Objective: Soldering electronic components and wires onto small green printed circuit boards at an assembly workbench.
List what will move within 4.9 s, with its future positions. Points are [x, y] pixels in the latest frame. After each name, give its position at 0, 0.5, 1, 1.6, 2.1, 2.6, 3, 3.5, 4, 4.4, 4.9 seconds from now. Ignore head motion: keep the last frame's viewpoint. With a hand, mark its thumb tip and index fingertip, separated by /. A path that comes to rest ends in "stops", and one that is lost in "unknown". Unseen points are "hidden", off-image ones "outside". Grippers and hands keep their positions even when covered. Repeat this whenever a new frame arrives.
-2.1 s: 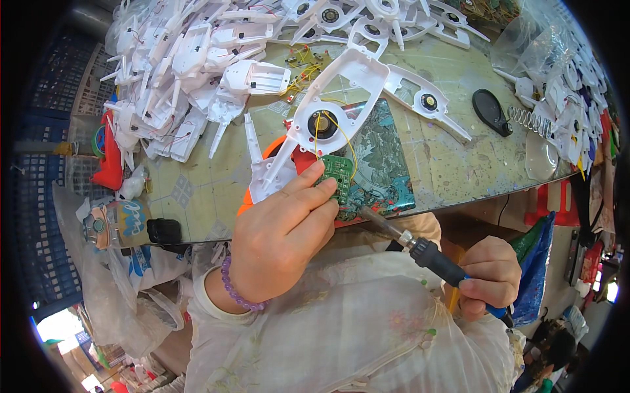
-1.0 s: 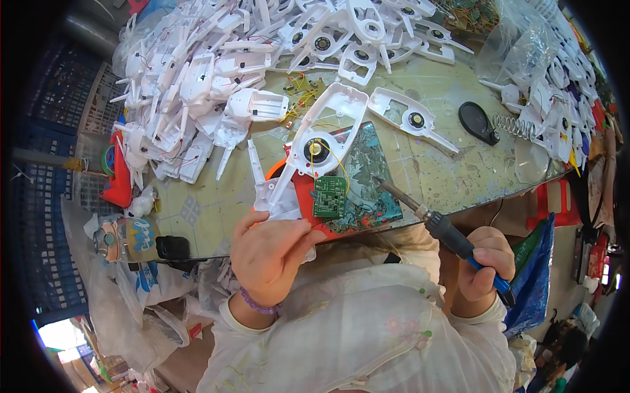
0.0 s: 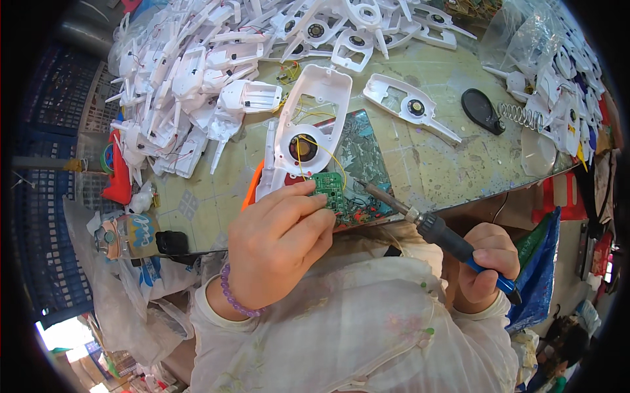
soldering iron with blue and black handle: [443, 236] [436, 254] [430, 253] [443, 251] [599, 198] [535, 124] stops
white front shell with speaker: [310, 124] [311, 124] [311, 124] [311, 124] [311, 124] [313, 127] [323, 127] [268, 208] [294, 210] [295, 213] [213, 238]
small green circuit board: [329, 192] [328, 192] [328, 193] [331, 193] [326, 193] [334, 189] [330, 195] [290, 209] [300, 219] [298, 227] [215, 248]
white back shell with wires: [269, 182] [269, 182] [269, 182] [269, 182] [269, 182] [269, 182] [269, 182] [265, 179] [278, 223] [270, 175] [232, 217]
red and teal patterned box: [356, 165] [356, 165] [356, 165] [356, 165] [356, 165] [356, 165] [356, 165] [356, 165] [356, 165] [356, 165] [337, 158]
left hand: [322, 225]/[326, 214] [319, 225]/[322, 214] [320, 227]/[323, 215] [322, 227]/[326, 214] [317, 224]/[321, 215] [324, 222]/[323, 216] [312, 231]/[312, 224] [270, 243]/[265, 232] [272, 149]/[289, 155] [260, 163]/[277, 166] [188, 192]/[203, 199]
right hand: [482, 283]/[476, 252] [469, 289]/[464, 266] [464, 287]/[459, 267] [479, 288]/[473, 263] [613, 202]/[605, 197] [536, 135]/[536, 139] [328, 93]/[333, 65] [306, 254]/[278, 256] [324, 255]/[296, 240] [316, 264]/[280, 242] [360, 215]/[312, 137]

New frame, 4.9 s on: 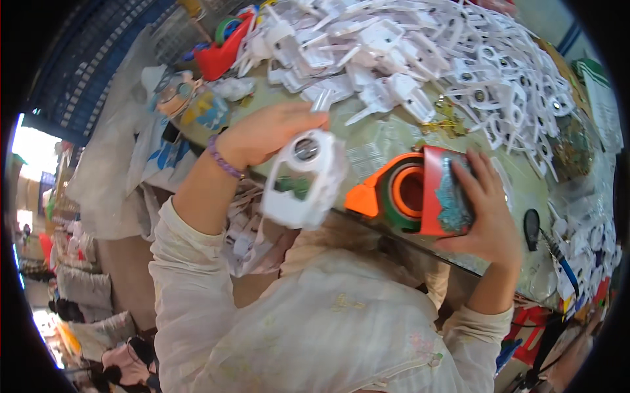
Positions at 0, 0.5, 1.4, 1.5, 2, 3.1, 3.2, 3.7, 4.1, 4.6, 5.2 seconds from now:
white front shell with speaker: [299, 175] [228, 253] hidden hidden hidden hidden hidden hidden hidden hidden hidden
white back shell with wires: [333, 172] [239, 261] hidden hidden hidden hidden hidden hidden hidden hidden hidden
red and teal patterned box: [448, 192] [439, 200] [440, 205] [441, 204] [453, 206] stops
white back shell with wires: [409, 98] [409, 98] [414, 99] [420, 93] [410, 155] [398, 203] [397, 203] [396, 198] stops
small green circuit board: hidden hidden hidden hidden hidden hidden hidden [451, 133] [475, 113] [478, 158] [449, 197]
left hand: [322, 121]/[322, 137] [244, 232]/[243, 228] [400, 102]/[407, 94] [404, 92]/[407, 82] [390, 142]/[386, 129] [410, 176]/[408, 170] [411, 181]/[410, 174] [407, 156]/[411, 138] [440, 122]/[446, 90] [457, 159]/[461, 148] [417, 126]/[426, 113]
right hand: [439, 242]/[456, 167] [435, 248]/[455, 176] [426, 249]/[454, 180] [426, 249]/[454, 179] [396, 216]/[396, 185] [480, 190]/[484, 182] [468, 148]/[468, 138] [454, 142]/[451, 126] [479, 113]/[471, 119] [482, 173]/[478, 144] [455, 197]/[458, 182]

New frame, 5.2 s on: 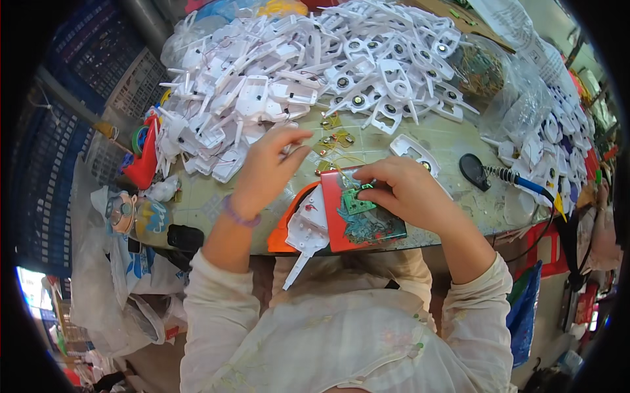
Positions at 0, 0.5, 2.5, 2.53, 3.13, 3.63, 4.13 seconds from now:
soldering iron with blue and black handle: [516, 179] [516, 179] [516, 179] [516, 179] [516, 179] [520, 179] [488, 260]
white back shell with wires: [309, 224] [304, 233] [309, 199] stops
small green circuit board: [358, 199] [356, 198] [353, 204] [353, 204] [350, 210] stops
left hand: [305, 155]/[308, 140] [282, 217]/[289, 212] [337, 237]/[340, 227] stops
right hand: [365, 196]/[361, 182] [377, 200]/[378, 188] [358, 214]/[354, 190] [358, 215]/[353, 190] [529, 201]/[543, 201] [536, 177]/[535, 175] [537, 304]/[527, 279]

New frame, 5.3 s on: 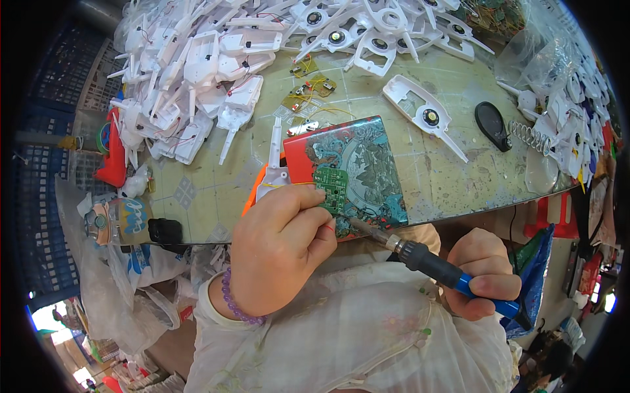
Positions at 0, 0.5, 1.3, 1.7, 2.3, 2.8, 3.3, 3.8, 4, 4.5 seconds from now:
soldering iron with blue and black handle: [437, 268] [424, 277] [426, 279] [426, 279] [429, 281] [458, 261] [461, 257] [462, 259] [459, 262] [450, 259]
right hand: [477, 325]/[475, 280] [450, 339]/[457, 300] [451, 341]/[458, 302] [450, 342]/[457, 303] [454, 340]/[463, 303] [485, 325]/[489, 286] [496, 316]/[497, 276] [496, 313]/[497, 274] [496, 317]/[495, 275] [491, 314]/[487, 275]

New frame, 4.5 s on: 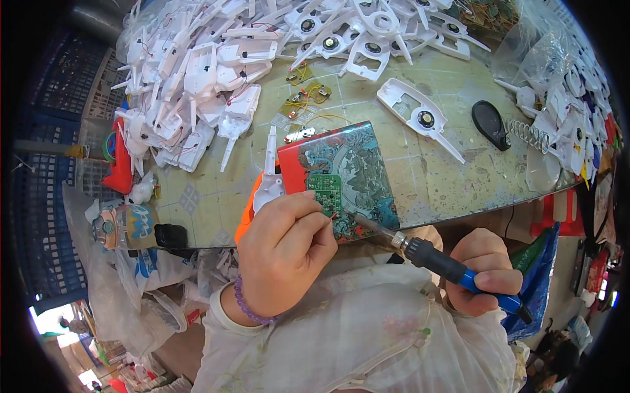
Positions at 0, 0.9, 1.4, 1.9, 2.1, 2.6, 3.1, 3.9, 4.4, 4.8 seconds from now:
soldering iron with blue and black handle: [438, 262] [427, 270] [428, 276] [597, 220] [586, 186] [546, 150] stops
small green circuit board: [325, 193] [325, 193] [325, 193] [321, 194] [323, 193] [331, 192] [235, 184] [241, 211] hidden hidden
white front shell with speaker: [415, 110] [415, 110] [415, 110] [415, 110] [415, 110] [413, 112] [369, 114] [351, 203] stops
left hand: [316, 224]/[320, 219] [320, 225]/[320, 219] [320, 225]/[320, 220] [315, 225]/[316, 223] [318, 225]/[317, 221] [347, 202]/[324, 163] [233, 201]/[235, 163] [239, 226]/[229, 192] [276, 200]/[275, 175] [307, 204]/[307, 194]
right hand: [484, 319]/[480, 278] [459, 321]/[463, 285] [457, 325]/[459, 294] [601, 246]/[602, 239] [597, 191]/[592, 187] [452, 154]/[461, 139] [428, 144]/[409, 109] [286, 207]/[268, 183] [293, 193]/[285, 176] [365, 198]/[377, 179]

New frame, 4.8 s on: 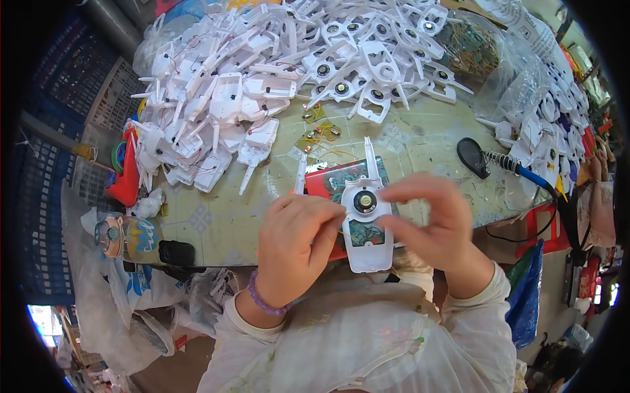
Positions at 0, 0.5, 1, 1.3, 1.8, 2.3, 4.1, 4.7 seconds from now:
soldering iron with blue and black handle: [518, 169] [520, 171] [556, 231] [451, 271] [439, 266] [438, 266] [468, 248] [476, 245]
white front shell with speaker: [366, 218] [366, 218] [366, 218] [366, 218] [366, 218] [366, 218] [366, 218] [377, 210]
left hand: [333, 220]/[336, 210] [346, 225]/[352, 216] [348, 225]/[358, 218] stops
right hand: [384, 212]/[396, 196] [533, 177]/[543, 170] [563, 236]/[577, 232] [478, 321]/[481, 286] [463, 319]/[465, 284] [453, 316]/[462, 284] [480, 306]/[490, 271] [493, 300]/[499, 267]

